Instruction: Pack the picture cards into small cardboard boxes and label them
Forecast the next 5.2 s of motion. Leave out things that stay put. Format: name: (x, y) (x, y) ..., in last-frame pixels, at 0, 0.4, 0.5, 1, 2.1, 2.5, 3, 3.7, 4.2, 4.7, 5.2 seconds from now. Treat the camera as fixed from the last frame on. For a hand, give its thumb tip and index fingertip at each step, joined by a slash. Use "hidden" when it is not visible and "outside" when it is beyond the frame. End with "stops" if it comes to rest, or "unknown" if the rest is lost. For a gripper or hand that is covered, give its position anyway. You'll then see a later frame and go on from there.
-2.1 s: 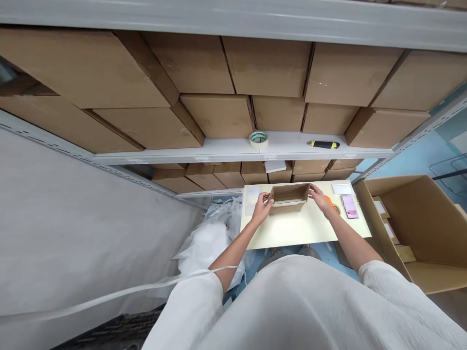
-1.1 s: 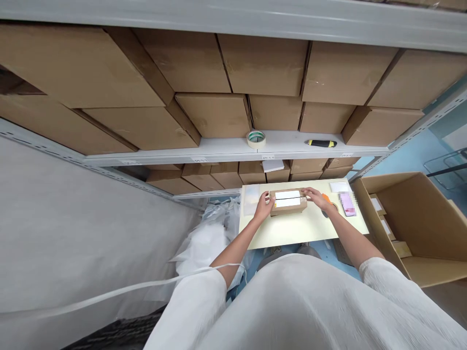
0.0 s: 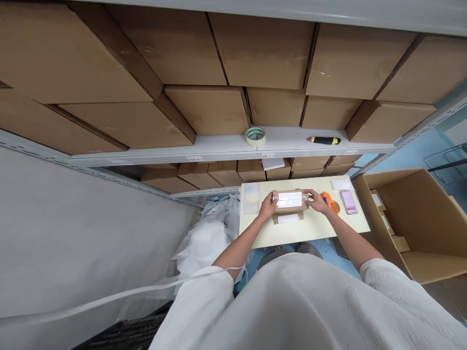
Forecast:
orange and blue tape dispenser: (330, 202) (330, 202) (330, 202) (330, 200) (303, 190) (299, 194) (299, 194) (294, 195) (300, 195) (297, 195) (296, 195)
left hand: (279, 197)/(276, 191) (288, 205)/(288, 198) (294, 210)/(295, 203) (296, 208)/(298, 203) (286, 211)/(294, 203) (279, 200)/(281, 196) (286, 193)/(282, 188) (280, 194)/(274, 186) (260, 199)/(251, 194) (266, 202)/(258, 199) (273, 200)/(265, 194)
right hand: (305, 201)/(304, 193) (304, 201)/(301, 194) (303, 201)/(301, 193) (323, 206)/(326, 204) (307, 189)/(307, 191) (306, 192)/(305, 194) (306, 192)/(304, 194) (305, 205)/(301, 195) (312, 201)/(309, 194) stops

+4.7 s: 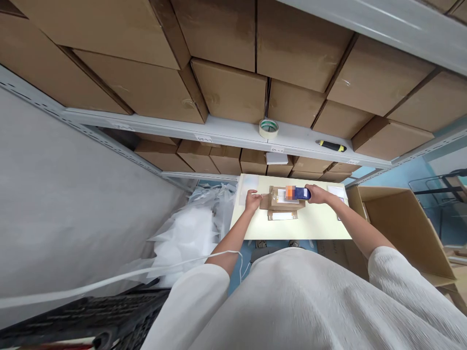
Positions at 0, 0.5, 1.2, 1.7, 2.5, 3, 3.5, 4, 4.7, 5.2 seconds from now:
small cardboard box: (284, 202) (284, 202) (286, 204) (291, 204) (293, 199) stops
orange and blue tape dispenser: (298, 193) (296, 193) (296, 194) (300, 194) (332, 197) (319, 198) (312, 195) (312, 196) (320, 203) (324, 197)
left hand: (264, 196)/(256, 192) (270, 196)/(263, 189) (280, 208)/(285, 186) (277, 208)/(283, 187) stops
right hand: (310, 201)/(306, 195) (308, 201)/(304, 195) (304, 202)/(301, 194) (305, 203)/(301, 193) (338, 206)/(333, 200) (324, 206)/(318, 197) (317, 202)/(312, 197) (315, 203)/(311, 196) (323, 202)/(320, 206) (324, 203)/(321, 201)

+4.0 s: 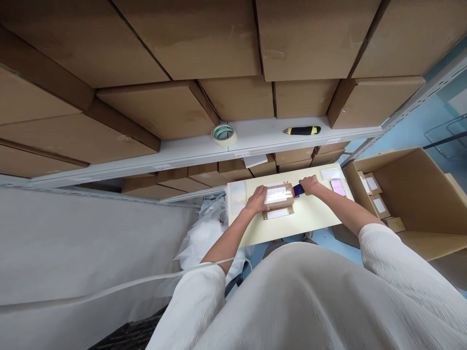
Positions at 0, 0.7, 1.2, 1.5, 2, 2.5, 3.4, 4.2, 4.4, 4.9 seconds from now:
small cardboard box: (278, 197) (279, 198) (280, 199) (279, 198) (277, 199) (273, 189) (273, 189) (272, 194) stops
orange and blue tape dispenser: (298, 190) (311, 193) (313, 186) (314, 189) stops
left hand: (267, 209)/(268, 186) (268, 209)/(268, 186) (267, 209)/(268, 187) (270, 209)/(269, 187) (263, 195)/(261, 187) (263, 203)/(259, 198) unknown
right hand: (307, 194)/(301, 186) (316, 189)/(315, 194) (318, 190)/(316, 188) (317, 195)/(316, 190) (289, 192)/(289, 182) (289, 197)/(292, 196) (297, 187)/(294, 187) (281, 196)/(281, 194) (289, 196)/(287, 188) (285, 204)/(282, 183)

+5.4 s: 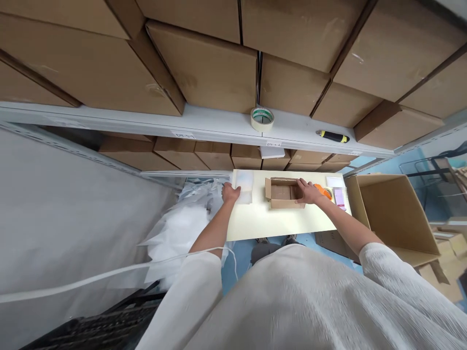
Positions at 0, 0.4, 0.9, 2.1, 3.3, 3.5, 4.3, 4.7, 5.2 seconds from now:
white wrapped pack of picture cards: (244, 188) (244, 188) (244, 187) (286, 183) (287, 194) (287, 194) hidden hidden hidden
left hand: (239, 188)/(232, 184) (239, 187)/(229, 182) (239, 188)/(236, 186) (281, 182)/(284, 177) (269, 197)/(271, 191) (270, 207)/(274, 193) (271, 195)/(272, 184) (279, 199)/(282, 192) (277, 200)/(280, 193)
right hand: (295, 203)/(295, 179) (295, 203)/(295, 179) (295, 203)/(295, 178) (297, 202)/(306, 176) (307, 190)/(305, 186) (304, 191)/(302, 185) (302, 192)/(300, 186) (313, 193)/(312, 189) (320, 199)/(319, 198)

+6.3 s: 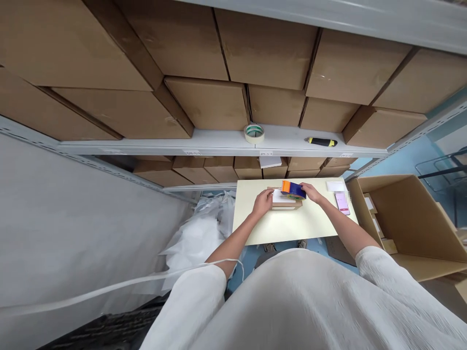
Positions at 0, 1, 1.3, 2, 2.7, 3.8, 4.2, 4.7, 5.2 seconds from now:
orange and blue tape dispenser: (294, 190) (289, 191) (290, 192) (287, 192) (287, 195) (324, 196) (318, 198) (309, 196) (308, 201)
right hand: (301, 188)/(298, 190) (298, 200)/(296, 193) (299, 200)/(297, 193) (296, 197)/(295, 192) (296, 199)/(293, 191) (329, 201)/(329, 195) (325, 201)/(322, 195) (315, 200)/(311, 193) (311, 208)/(310, 199)

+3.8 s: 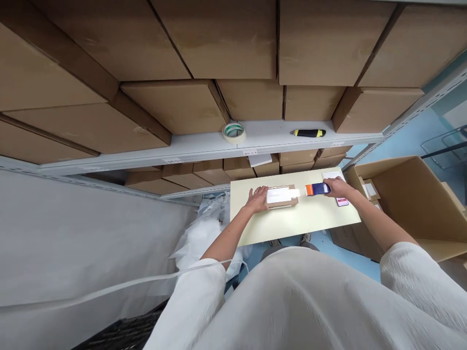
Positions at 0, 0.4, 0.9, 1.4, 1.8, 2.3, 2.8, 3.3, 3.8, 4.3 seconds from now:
orange and blue tape dispenser: (317, 190) (312, 192) (302, 191) (302, 196) (312, 192) stops
left hand: (268, 209)/(269, 187) (267, 210)/(269, 188) (267, 210)/(271, 189) (267, 210)/(271, 188) (267, 210)/(271, 188) (267, 210)/(270, 188) (273, 197)/(262, 186) (270, 195)/(264, 188) (262, 195)/(261, 186) (278, 199)/(282, 187)
right hand: (324, 194)/(323, 188) (320, 195)/(317, 189) (310, 194)/(305, 187) (306, 202)/(305, 193) (317, 191)/(318, 191) (319, 199)/(318, 197) (294, 191)/(297, 186) (286, 191)/(291, 184) (292, 191)/(293, 184) (316, 197)/(314, 193)

